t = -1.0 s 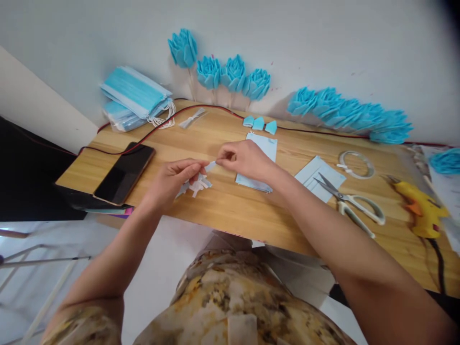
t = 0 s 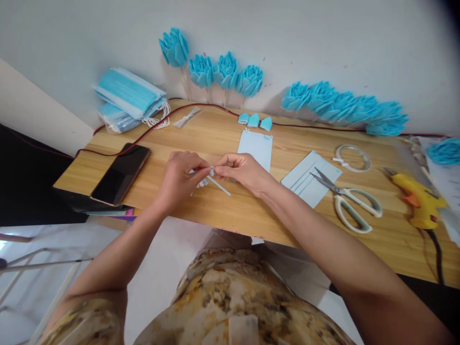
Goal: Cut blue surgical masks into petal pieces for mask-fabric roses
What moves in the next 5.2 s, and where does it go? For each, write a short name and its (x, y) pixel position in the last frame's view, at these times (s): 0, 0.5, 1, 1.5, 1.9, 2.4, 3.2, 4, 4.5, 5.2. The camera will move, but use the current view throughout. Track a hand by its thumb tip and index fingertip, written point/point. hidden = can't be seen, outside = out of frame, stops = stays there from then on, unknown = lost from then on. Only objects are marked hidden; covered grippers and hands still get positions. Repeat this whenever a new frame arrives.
pale blue pleated mask sheet: (310, 179) (310, 179) (310, 179) (310, 179) (310, 179) (310, 179) (276, 147) (296, 136) (326, 131) (318, 133)
long blue-white mask edge strip: (211, 172) (212, 169) (214, 166) (193, 172) (225, 187) (225, 187) (225, 187) (225, 187) (240, 181) (264, 170)
left hand: (210, 166)/(206, 174) (208, 161)/(206, 169) (204, 168)/(201, 174) (186, 158)/(188, 162) (218, 161)/(206, 169) (297, 178)/(296, 178) (286, 145)/(279, 134) (314, 139)/(297, 130) (255, 162)/(252, 157) (222, 156)/(226, 135)
right hand: (208, 172)/(216, 171) (212, 161)/(219, 169) (216, 157)/(217, 166) (310, 154)/(299, 146) (389, 187)/(373, 177) (324, 158)/(320, 161) (340, 152)/(328, 137) (317, 153)/(304, 144) (348, 132)/(332, 130) (344, 125)/(315, 127)

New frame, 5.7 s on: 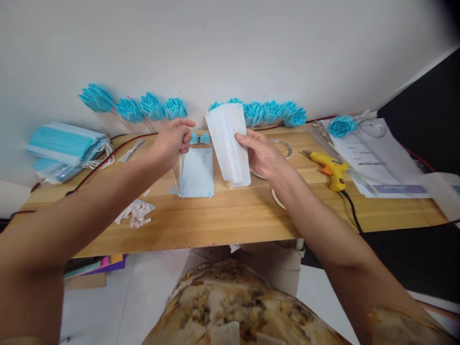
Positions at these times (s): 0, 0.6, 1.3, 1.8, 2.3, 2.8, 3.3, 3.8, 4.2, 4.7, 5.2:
white-handled scissors: (276, 195) (276, 195) (276, 195) (276, 195) (276, 195) (276, 195) (278, 184) (274, 148) (234, 148) (241, 145) (245, 143)
pale blue pleated mask sheet: (229, 143) (231, 150) (232, 150) (229, 154) (225, 154) (212, 146) (205, 133) (204, 140) (194, 133) (208, 142) (187, 132)
long blue-white mask edge strip: (177, 172) (123, 195) stops
right hand: (232, 135)/(226, 136) (233, 143)/(228, 143) (235, 142)/(231, 143) (233, 143)/(228, 146) (237, 141)/(244, 155) (235, 170)/(235, 174) (279, 192)/(275, 179) (259, 161)/(257, 147) (220, 167)/(224, 151) (225, 165)/(226, 150) (228, 157)/(230, 147)

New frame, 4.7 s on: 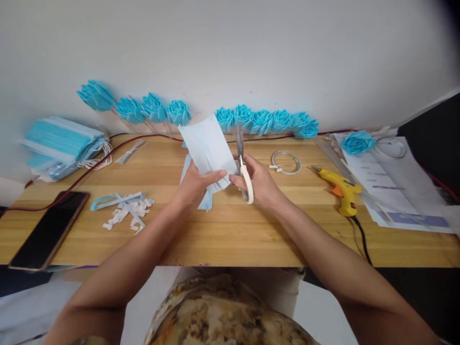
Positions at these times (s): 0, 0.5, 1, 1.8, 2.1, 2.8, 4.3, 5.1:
white-handled scissors: (244, 168) (248, 165) (237, 183) (228, 182) (237, 174) (252, 167) (231, 181) (229, 182)
pale blue pleated mask sheet: (209, 152) (188, 140) (171, 134) (181, 142) (192, 148) (196, 156) (180, 135) (186, 137)
left hand: (232, 169)/(223, 152) (212, 157)/(196, 141) (196, 146)/(178, 130) (207, 151)/(196, 142) (218, 160)/(210, 156) (229, 169)/(224, 173) (207, 153)/(196, 140) (205, 152)/(194, 139)
right hand: (225, 181)/(229, 162) (230, 172)/(232, 159) (234, 190)/(220, 186) (231, 182)/(214, 186) (238, 172)/(224, 178) (250, 164)/(235, 178) (228, 185)/(213, 179) (224, 187)/(213, 181)

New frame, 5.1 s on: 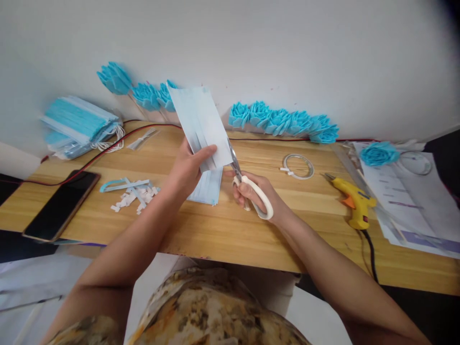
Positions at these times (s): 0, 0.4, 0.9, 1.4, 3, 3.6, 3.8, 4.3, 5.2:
white-handled scissors: (243, 179) (242, 180) (242, 180) (240, 180) (243, 180) (245, 179) (262, 174) (279, 160) (259, 174)
pale blue pleated mask sheet: (201, 128) (203, 128) (202, 130) (201, 128) hidden (192, 122) (181, 122) (219, 139) (203, 131)
left hand: (220, 146)/(209, 131) (222, 148)/(208, 134) (221, 148)/(206, 136) (226, 151)/(213, 141) unknown
right hand: (236, 184)/(223, 176) (234, 183)/(222, 176) (229, 186)/(222, 177) (226, 186)/(222, 180) (234, 184)/(223, 178) (234, 182)/(226, 175) (254, 179)/(242, 176) (250, 171)/(260, 152) (240, 179)/(236, 168)

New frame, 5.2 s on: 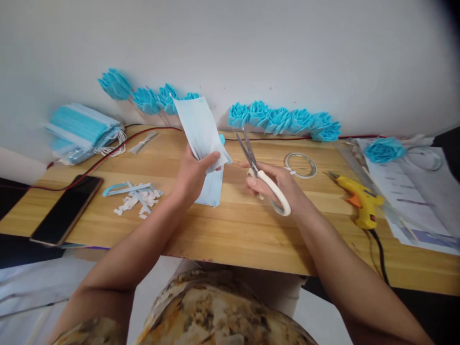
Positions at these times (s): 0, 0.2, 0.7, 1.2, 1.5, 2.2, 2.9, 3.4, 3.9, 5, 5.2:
white-handled scissors: (259, 173) (250, 180) (247, 181) stops
pale blue pleated mask sheet: (201, 132) (191, 130) (204, 133) (211, 136) (212, 135) (213, 132) (211, 134) (210, 134) (210, 134) (197, 130) (200, 133)
left hand: (224, 153)/(209, 143) (217, 146)/(202, 140) (227, 154)/(213, 144) (233, 160)/(217, 144) (234, 160)/(217, 144) (232, 160)/(219, 145) (227, 155)/(216, 141) (226, 155)/(212, 138) (226, 155)/(212, 139) (221, 148)/(209, 137) (223, 150)/(211, 138)
right hand: (240, 180)/(236, 169) (234, 190)/(236, 186) (234, 190)/(240, 193) (235, 183)/(229, 185) (236, 182)/(229, 185) (234, 187)/(229, 168) (233, 183)/(231, 161) (231, 184)/(231, 161) (230, 185)/(232, 160) (234, 188)/(227, 163) (236, 188)/(226, 163)

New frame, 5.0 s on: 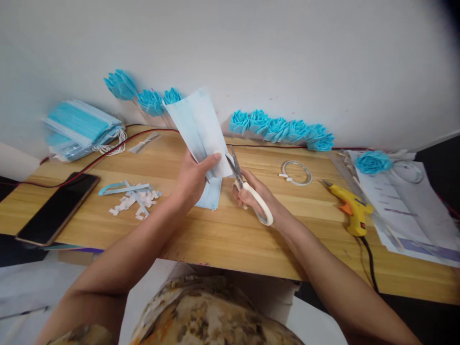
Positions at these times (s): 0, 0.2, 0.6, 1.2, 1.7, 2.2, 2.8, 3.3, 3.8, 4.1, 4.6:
pale blue pleated mask sheet: (201, 134) (204, 137) (219, 146) (219, 149) (219, 149) (220, 149) (215, 151) (214, 153) (219, 158) stops
left hand: (224, 153)/(212, 141) (226, 155)/(214, 142) (236, 165)/(221, 149) (237, 166)/(224, 153) (236, 166)/(223, 153) (236, 166)/(223, 153) (225, 152)/(221, 148) (230, 160)/(217, 147) (234, 164)/(222, 152) stops

